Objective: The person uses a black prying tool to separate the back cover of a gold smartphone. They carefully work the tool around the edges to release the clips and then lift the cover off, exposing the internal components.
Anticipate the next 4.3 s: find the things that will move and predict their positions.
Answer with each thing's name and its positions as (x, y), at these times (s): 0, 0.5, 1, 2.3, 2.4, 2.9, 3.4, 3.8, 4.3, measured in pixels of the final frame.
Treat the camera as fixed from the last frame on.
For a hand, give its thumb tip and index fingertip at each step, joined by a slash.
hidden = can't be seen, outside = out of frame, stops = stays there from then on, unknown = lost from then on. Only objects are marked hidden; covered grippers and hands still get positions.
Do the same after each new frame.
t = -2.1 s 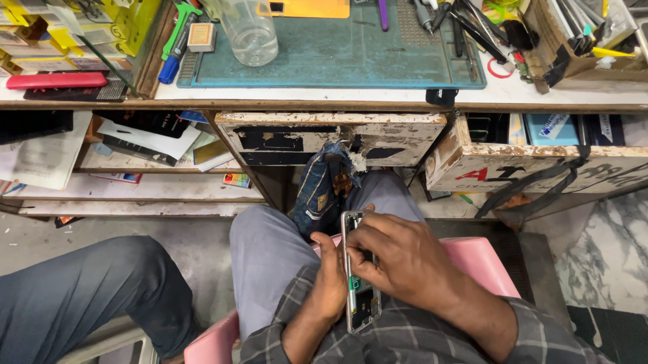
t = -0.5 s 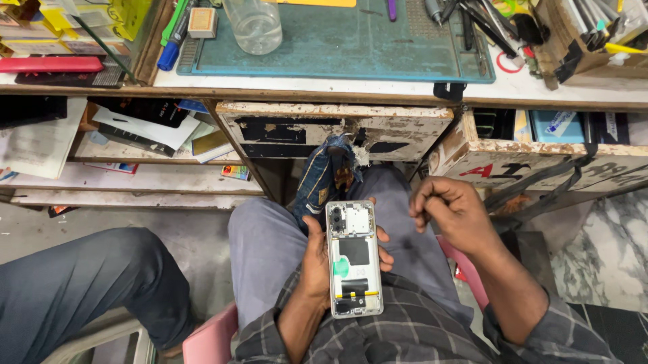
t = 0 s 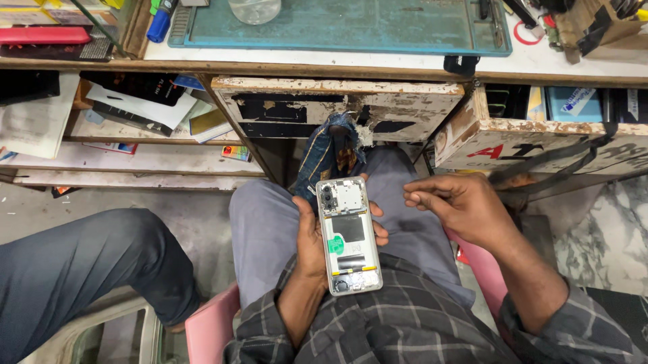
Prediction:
opened smartphone with exposed internals: (348, 236) (350, 237) (351, 238) (319, 160) (314, 143) (297, 34) outside outside outside
clear plastic water bottle: (254, 8) (254, 8) (254, 8) outside outside outside outside stops
left hand: (291, 197)/(363, 179) (293, 197)/(365, 179) (295, 196)/(366, 179) (255, 127)/(314, 104) (245, 104)/(304, 75) (218, 6)/outside outside (312, 16)/(289, 1) (313, 36)/outside
right hand: (418, 196)/(408, 188) (420, 197)/(412, 187) (410, 208)/(423, 201) outside outside outside (371, 42)/outside (362, 45)/outside (376, 39)/outside

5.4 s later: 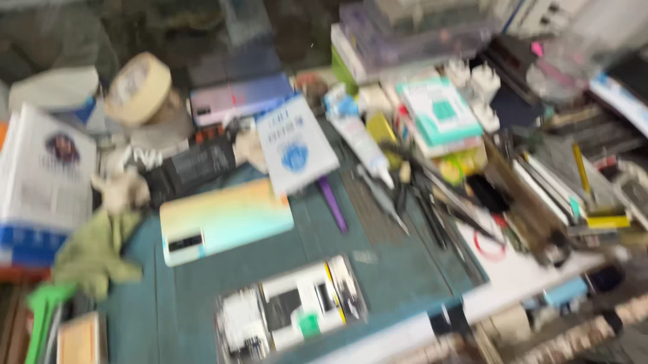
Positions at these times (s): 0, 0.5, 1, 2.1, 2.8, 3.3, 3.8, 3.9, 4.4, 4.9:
grey precision screwdriver: (383, 199) (383, 199) (383, 199) (361, 191) (343, 199) (357, 198) (363, 222) (367, 233) stops
white and blue padded pouch: (297, 145) (297, 145) (297, 145) (297, 145) (297, 145) (297, 145) (297, 145) (297, 145) (329, 119) (224, 258)

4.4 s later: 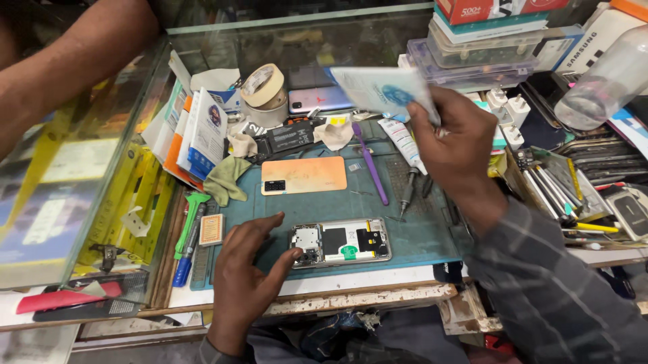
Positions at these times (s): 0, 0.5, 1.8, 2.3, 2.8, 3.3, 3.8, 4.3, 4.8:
white and blue padded pouch: (383, 91) (273, 199) (197, 232) (192, 225) (218, 214) (271, 202) (314, 205) (345, 152) (360, 90)
replacement phone screen panel: hidden hidden (357, 181) (354, 183) (345, 198) (363, 210) hidden hidden hidden
left hand: (299, 252)/(282, 216) (310, 210)/(269, 130) (176, 232)/(157, 179) (177, 233)/(145, 186) (212, 229)/(173, 168) (269, 194)/(244, 151) (310, 196)/(300, 150) (301, 210)/(285, 178) (287, 231)/(279, 213)
right hand: (408, 111)/(410, 98) (340, 211)/(326, 203) (392, 189)/(385, 179) (391, 189)/(382, 181) (381, 202)/(371, 190) (391, 202)/(369, 202) (387, 220)/(362, 206) (402, 169)/(390, 153) (379, 107)/(391, 85)

